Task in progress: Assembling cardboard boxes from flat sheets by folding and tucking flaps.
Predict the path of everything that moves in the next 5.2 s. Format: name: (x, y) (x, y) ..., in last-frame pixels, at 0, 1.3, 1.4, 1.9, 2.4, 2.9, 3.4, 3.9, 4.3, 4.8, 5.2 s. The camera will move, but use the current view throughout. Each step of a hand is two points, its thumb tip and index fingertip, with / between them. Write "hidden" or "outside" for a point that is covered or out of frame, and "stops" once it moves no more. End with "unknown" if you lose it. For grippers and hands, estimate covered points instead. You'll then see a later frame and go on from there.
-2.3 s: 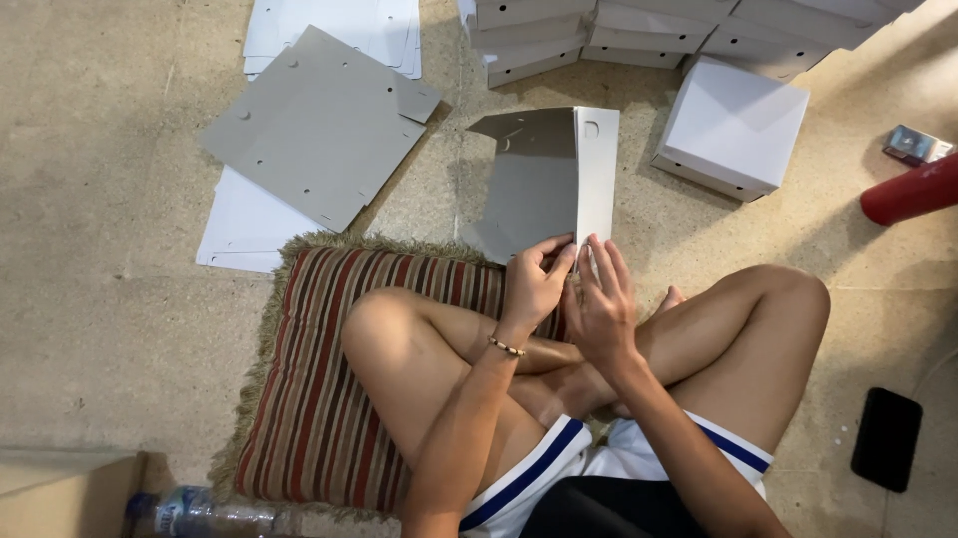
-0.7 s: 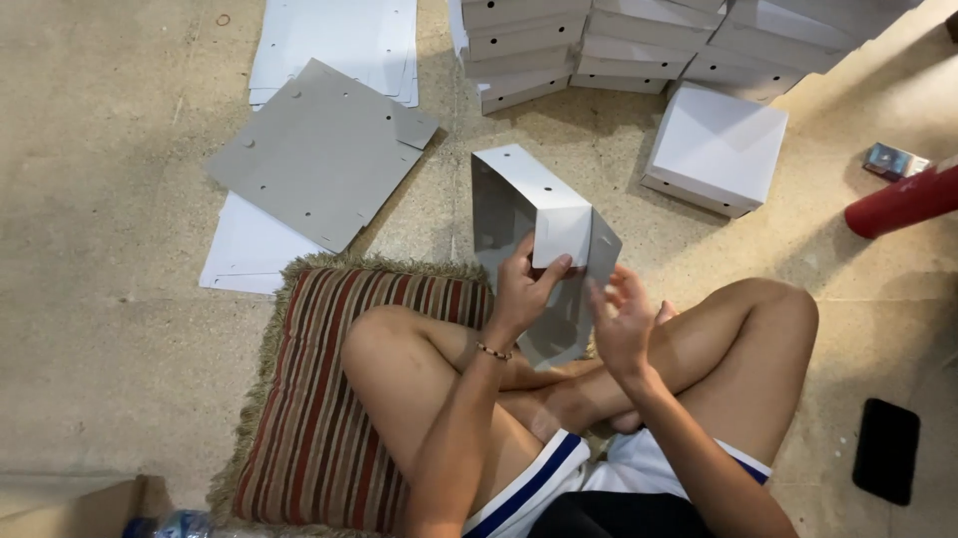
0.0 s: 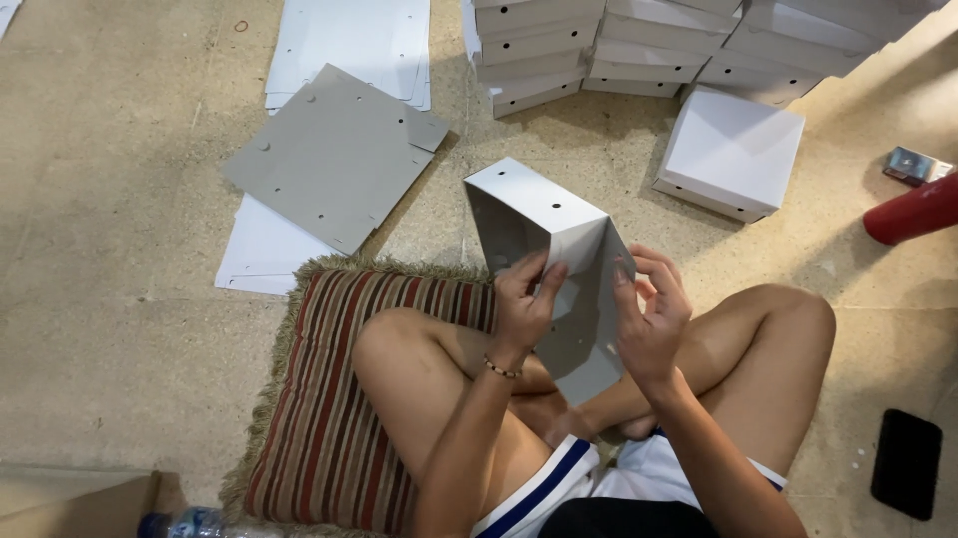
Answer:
white and grey cardboard box tray: (554, 262) (519, 235) (522, 234) (539, 228) (553, 223) (598, 208) (607, 224) (567, 209) stops
left hand: (560, 261)/(565, 256) (581, 278)/(572, 252) (584, 281)/(579, 255) (593, 279)/(591, 252) (613, 299)/(635, 295) (593, 303)/(622, 288) (560, 279)/(555, 268) (581, 268)/(571, 252) (581, 264)/(577, 252) (581, 260)/(576, 251) (575, 260)/(571, 256)
right hand: (618, 268)/(618, 261) (583, 267)/(590, 256) (582, 268)/(587, 259) (588, 284)/(591, 255) (624, 258)/(662, 217) (668, 273)/(692, 226) (703, 234)/(699, 216) (574, 289)/(600, 262) (601, 274)/(605, 268) (611, 267)/(603, 270) (601, 272)/(592, 271)

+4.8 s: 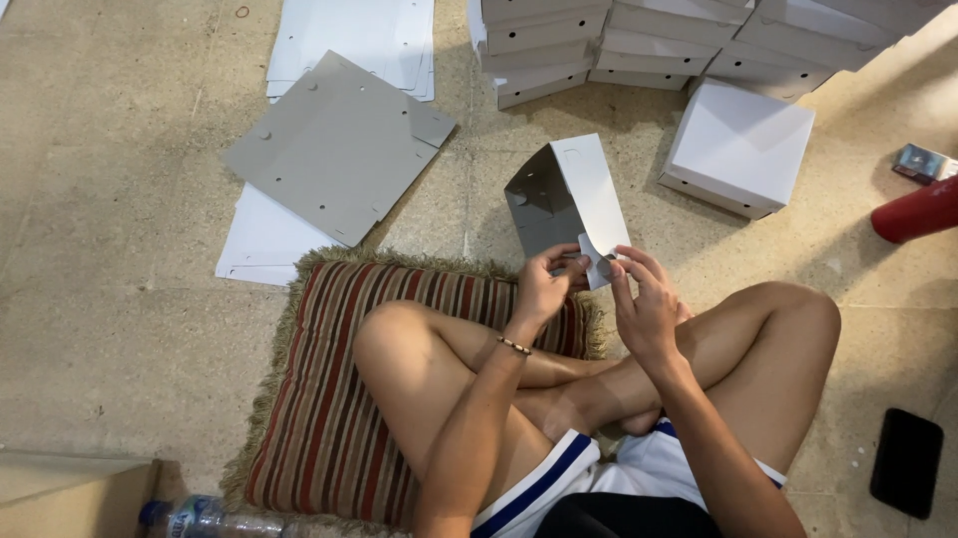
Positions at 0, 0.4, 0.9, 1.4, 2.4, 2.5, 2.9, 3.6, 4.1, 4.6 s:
white and grey cardboard box tray: (569, 203) (568, 206) (565, 206) (561, 208) (551, 204) (550, 202) (553, 211) (602, 236) (676, 228) (603, 276)
left hand: (585, 256)/(580, 247) (578, 256)/(574, 252) (573, 257)/(570, 253) (567, 259)/(568, 267) (554, 240)/(564, 254) (557, 240)/(566, 256) (567, 254)/(561, 256) (594, 315)/(599, 320) (540, 233)/(506, 191) (515, 234)/(495, 195)
right hand: (614, 264)/(606, 266) (604, 269)/(595, 267) (592, 271)/(590, 270) (580, 276)/(582, 270) (567, 269)/(575, 251) (566, 274)/(570, 255) (584, 293)/(589, 266) (633, 293)/(648, 271) (719, 267)/(706, 238) (657, 290)/(653, 266)

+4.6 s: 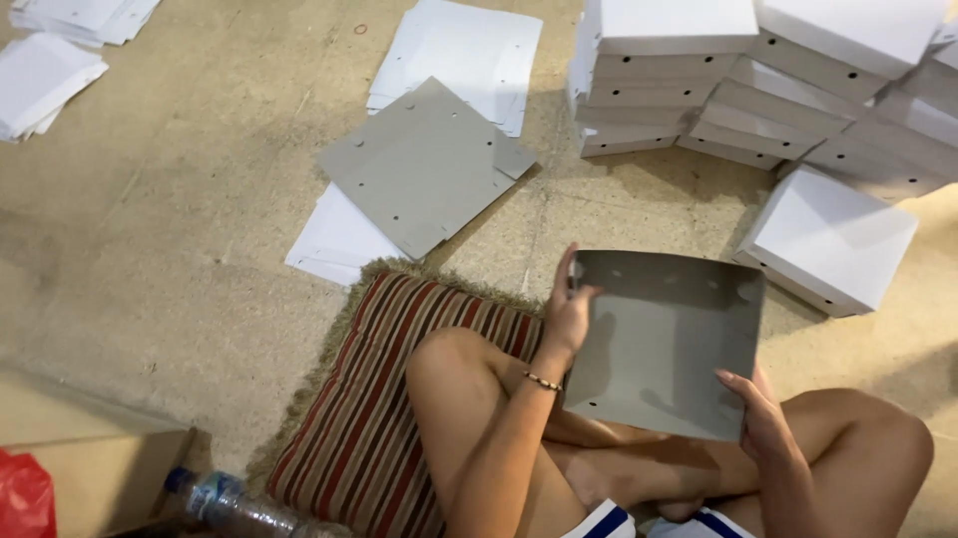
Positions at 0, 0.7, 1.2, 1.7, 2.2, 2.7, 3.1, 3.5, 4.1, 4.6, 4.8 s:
white and grey cardboard box tray: (665, 344) (662, 278) (662, 278) (662, 278) (662, 278) hidden hidden hidden hidden hidden hidden
grey and white die-cut cardboard box sheet: (425, 166) (425, 166) (425, 166) (430, 161) (522, 77) (778, 346) (711, 354) (628, 292) (681, 290) (659, 295) (665, 291)
left hand: (589, 286)/(576, 244) (594, 294)/(566, 272) (540, 228)/(526, 219) (531, 231)/(514, 221) (494, 238)/(503, 236) (582, 269)/(523, 209) (591, 266)/(586, 252) (529, 259)/(494, 266) (597, 318)/(533, 269) (670, 434)/(698, 388) (662, 398)/(688, 393)
right hand: (724, 372)/(721, 345) (676, 287)/(714, 262) (480, 239)/(488, 235) (467, 209)/(471, 214) (618, 97)/(632, 101) (875, 174)/(856, 174) (905, 232)/(819, 240) (823, 358)/(790, 323) (727, 393)/(745, 372) (712, 411)/(715, 392) (871, 423)/(915, 397)

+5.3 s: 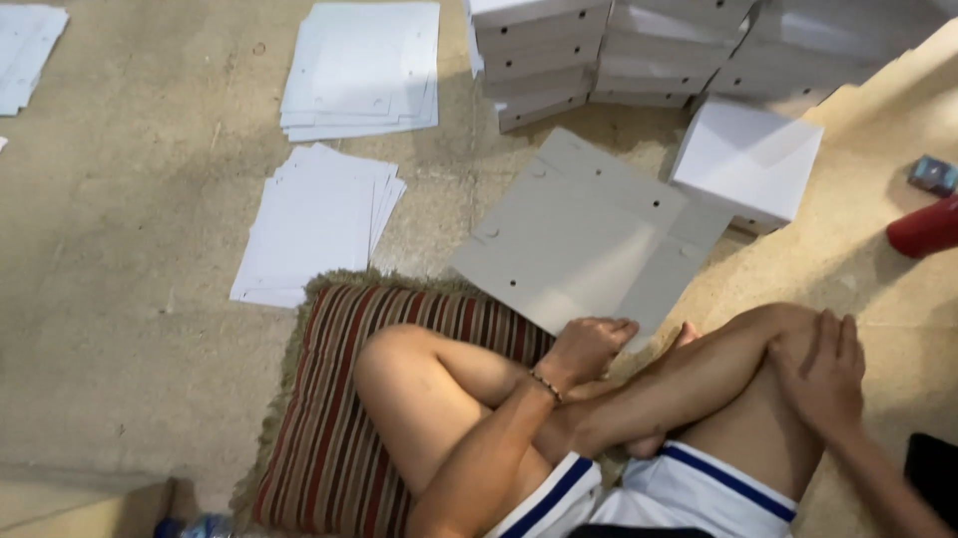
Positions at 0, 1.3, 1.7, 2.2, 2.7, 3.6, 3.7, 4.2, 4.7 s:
grey and white die-cut cardboard box sheet: (593, 242) (598, 238) (608, 237) (602, 193) (563, 191) (565, 194) (564, 193) (552, 192) (556, 195)
left hand: (604, 351)/(629, 333) (626, 338)/(641, 323) (605, 290)/(600, 302) (589, 257)/(592, 286) (612, 287)/(600, 289) (603, 283)/(598, 282) (603, 284)/(598, 283) (609, 291)/(603, 286) (603, 287)/(591, 290)
right hand: (777, 347)/(828, 312) (657, 304)/(662, 296) (659, 311)/(662, 304) (614, 306)/(640, 269) (606, 304)/(632, 264) (615, 297)/(633, 271) (614, 297)/(633, 271) (608, 298)/(623, 270) (601, 317)/(605, 278)

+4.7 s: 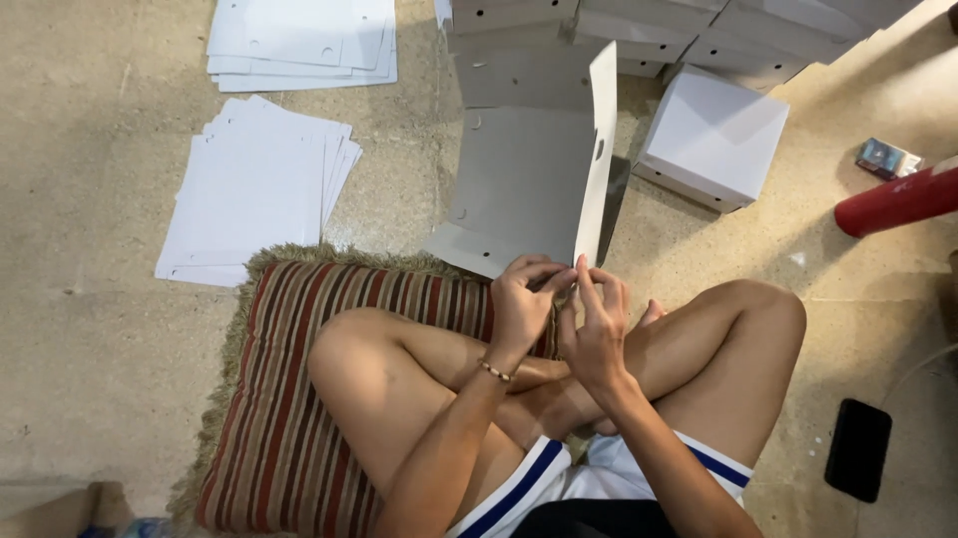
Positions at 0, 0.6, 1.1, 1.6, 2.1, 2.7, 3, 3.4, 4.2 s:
grey and white die-cut cardboard box sheet: (531, 167) (492, 171) (500, 190) (507, 204) (519, 228) (511, 226) stops
left hand: (579, 269)/(566, 271) (560, 266)/(557, 264) (590, 305)/(590, 290) (503, 217)/(500, 199) (572, 260)/(567, 222) (564, 257)/(565, 222) (564, 256)/(566, 224) (557, 251)/(560, 244) (558, 255)/(563, 251)
right hand: (574, 299)/(581, 259) (554, 334)/(559, 265) (555, 241)/(573, 213) (560, 258)/(568, 234) (591, 246)/(591, 233) (584, 233)/(591, 231) (583, 237)/(588, 233) (574, 253)/(582, 247) (570, 260)/(578, 261)

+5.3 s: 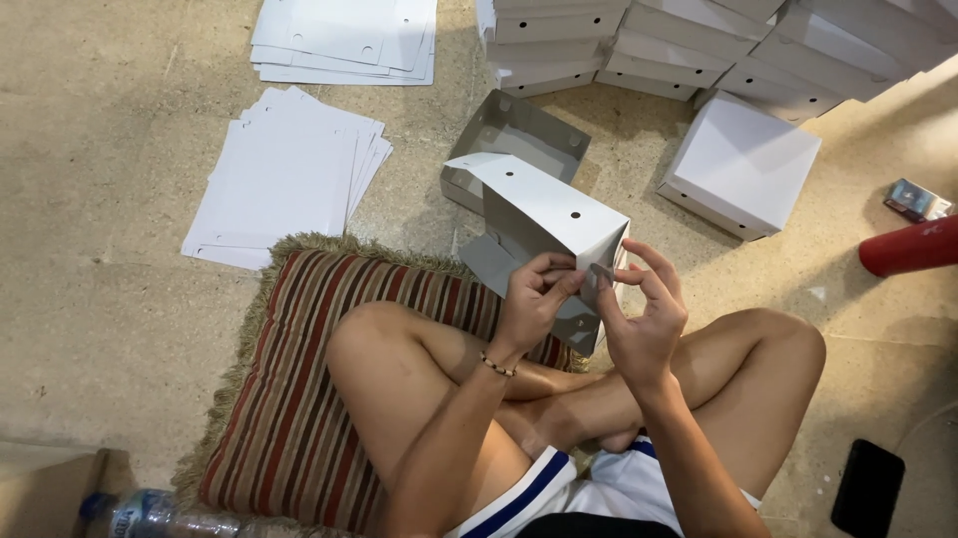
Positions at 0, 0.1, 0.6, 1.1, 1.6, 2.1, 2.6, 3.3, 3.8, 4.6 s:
grey and white die-cut cardboard box sheet: (542, 239) (541, 240) (542, 240) (542, 239) (530, 245) (586, 291) (665, 183) (648, 261) (627, 276) (626, 282)
left hand: (583, 272)/(583, 264) (581, 273)/(581, 264) (585, 276)/(584, 258) (579, 277)/(582, 249) (595, 274)/(587, 262) (647, 418)/(668, 403) (565, 354)/(586, 260) (629, 316)/(604, 335) (622, 347)/(617, 348) (630, 337)/(629, 343)
right hand: (601, 278)/(610, 275) (600, 277)/(608, 277) (590, 281)/(598, 276) (563, 305)/(583, 255) (566, 359)/(610, 270) (625, 332)/(662, 233) (632, 309)/(725, 298) (680, 324)/(698, 311) (667, 345)/(670, 342) (639, 357)/(647, 355)

